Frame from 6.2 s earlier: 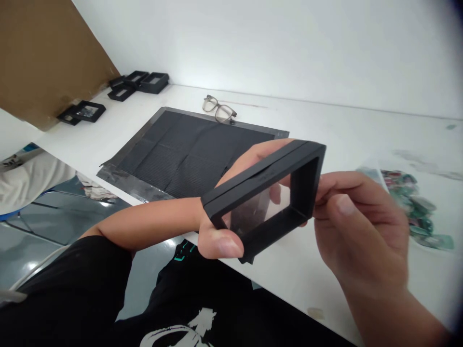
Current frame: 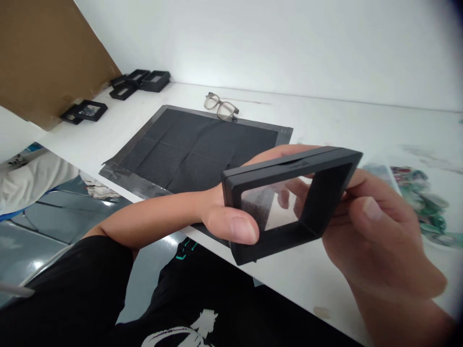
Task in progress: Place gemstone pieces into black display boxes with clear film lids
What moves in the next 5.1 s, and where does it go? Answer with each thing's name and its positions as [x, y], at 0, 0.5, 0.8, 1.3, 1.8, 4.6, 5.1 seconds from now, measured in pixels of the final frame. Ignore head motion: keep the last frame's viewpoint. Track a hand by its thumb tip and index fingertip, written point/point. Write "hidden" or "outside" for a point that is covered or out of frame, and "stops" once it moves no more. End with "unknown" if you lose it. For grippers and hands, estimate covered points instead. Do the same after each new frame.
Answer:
black hinged display box with clear film: [287, 202] [286, 202] [296, 195] [308, 214] [306, 213] [286, 201] [280, 194]
right hand: [358, 198]/[321, 203] [376, 198]/[327, 198] [366, 181]/[336, 216] [322, 204]/[327, 239] [311, 209]/[315, 229] [282, 193]/[312, 213] [295, 198]/[306, 212]

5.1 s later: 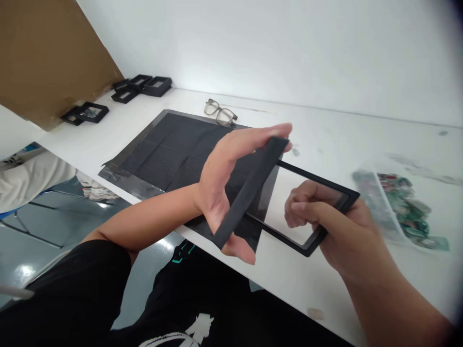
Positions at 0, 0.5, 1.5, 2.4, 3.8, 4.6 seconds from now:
black hinged display box with clear film: [275, 198] [275, 199] [308, 155] [300, 155] [291, 146] [289, 147]
right hand: [290, 201]/[299, 215] [296, 212]/[299, 229] [337, 209]/[297, 206] [346, 226]/[286, 210] [306, 254]/[264, 230] [311, 259]/[274, 226]

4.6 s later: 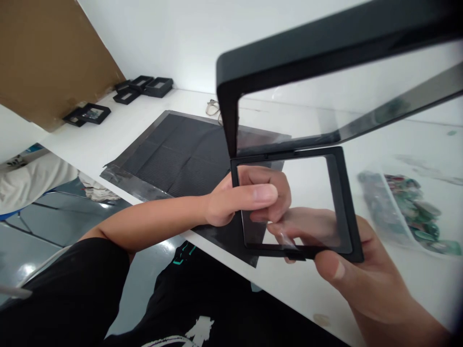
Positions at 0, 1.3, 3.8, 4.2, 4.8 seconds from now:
black hinged display box with clear film: [297, 149] [296, 157] [265, 178] [251, 171] [251, 171]
clear plastic tub of gemstones: [407, 209] [407, 209] [372, 207] [314, 217] [321, 221]
left hand: [275, 188]/[267, 220] [249, 144]/[250, 212] [295, 217]/[284, 204] [290, 240]/[295, 220] [291, 238]/[283, 220]
right hand: [322, 268]/[282, 232] [330, 273]/[278, 247] [366, 209]/[382, 210] [328, 227]/[310, 211] [350, 222]/[337, 207]

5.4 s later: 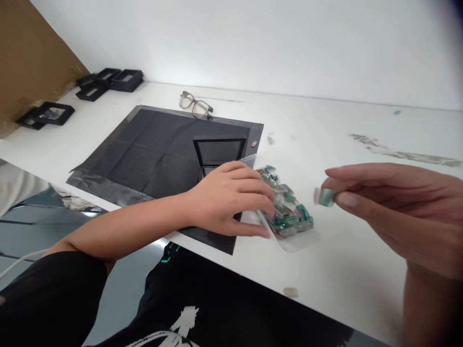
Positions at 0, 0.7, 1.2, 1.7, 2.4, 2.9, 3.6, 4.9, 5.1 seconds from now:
clear plastic tub of gemstones: [282, 204] [282, 204] [282, 204] [282, 204] [282, 204] [282, 204] [282, 204] [282, 204] [302, 185]
pale green gemstone piece: [326, 197] [286, 219] [253, 204] [212, 170] [212, 170] [212, 170] hidden [213, 167] [213, 167]
dark green gemstone piece: hidden hidden hidden hidden hidden hidden [318, 170] [322, 217] [287, 202]
left hand: [271, 236]/[270, 213] [287, 232]/[293, 210] [252, 213]/[257, 199] [211, 173]/[212, 167] [211, 173]/[212, 174] [211, 173]/[210, 170] [250, 186]/[242, 183] [222, 147]/[227, 156] [220, 137]/[226, 142]
right hand: [328, 192]/[327, 173] [292, 215]/[291, 183] [292, 191]/[286, 179] [289, 194]/[281, 183] [302, 192]/[287, 180] [302, 195]/[293, 198] [325, 175]/[318, 173] [316, 215]/[318, 221] [288, 211]/[298, 219]

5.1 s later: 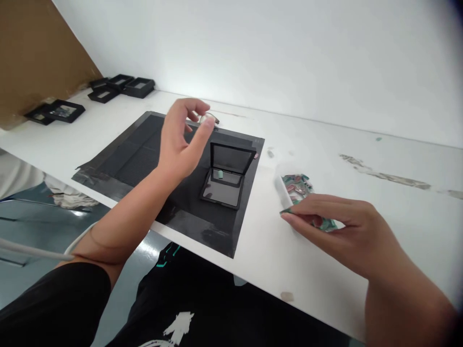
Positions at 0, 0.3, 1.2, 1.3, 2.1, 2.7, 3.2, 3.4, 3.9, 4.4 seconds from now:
black hinged display box with clear film: [226, 174] [229, 177] [267, 202] [268, 201] [266, 203] [266, 203] [262, 200] [263, 200] [243, 182] [250, 171]
clear plastic tub of gemstones: [300, 196] [316, 184] [325, 185] [325, 185] [325, 185] [325, 185] [325, 185] [325, 185] [325, 185] [308, 191]
pale green gemstone piece: [218, 174] [221, 176] hidden hidden hidden [249, 205] [244, 201] [244, 201] [228, 180] hidden
dark green gemstone piece: [287, 210] [279, 209] [261, 206] [262, 206] [272, 209] [262, 206] [251, 202] [252, 202] [234, 182] hidden
left hand: [232, 148]/[233, 152] [232, 144]/[234, 148] [257, 206]/[249, 166] [256, 206]/[249, 167] [255, 209]/[250, 177] [247, 207]/[248, 174] [247, 194]/[241, 180] [248, 192]/[240, 187] [231, 164]/[228, 152] [255, 225]/[274, 228]
right hand: [287, 218]/[297, 226] [314, 198]/[316, 201] [266, 205]/[273, 216] [267, 206]/[276, 216] [274, 214]/[281, 220] [268, 211]/[272, 217] [274, 200]/[272, 206] [264, 207]/[257, 201] [367, 187]/[359, 176] [310, 202]/[322, 227]

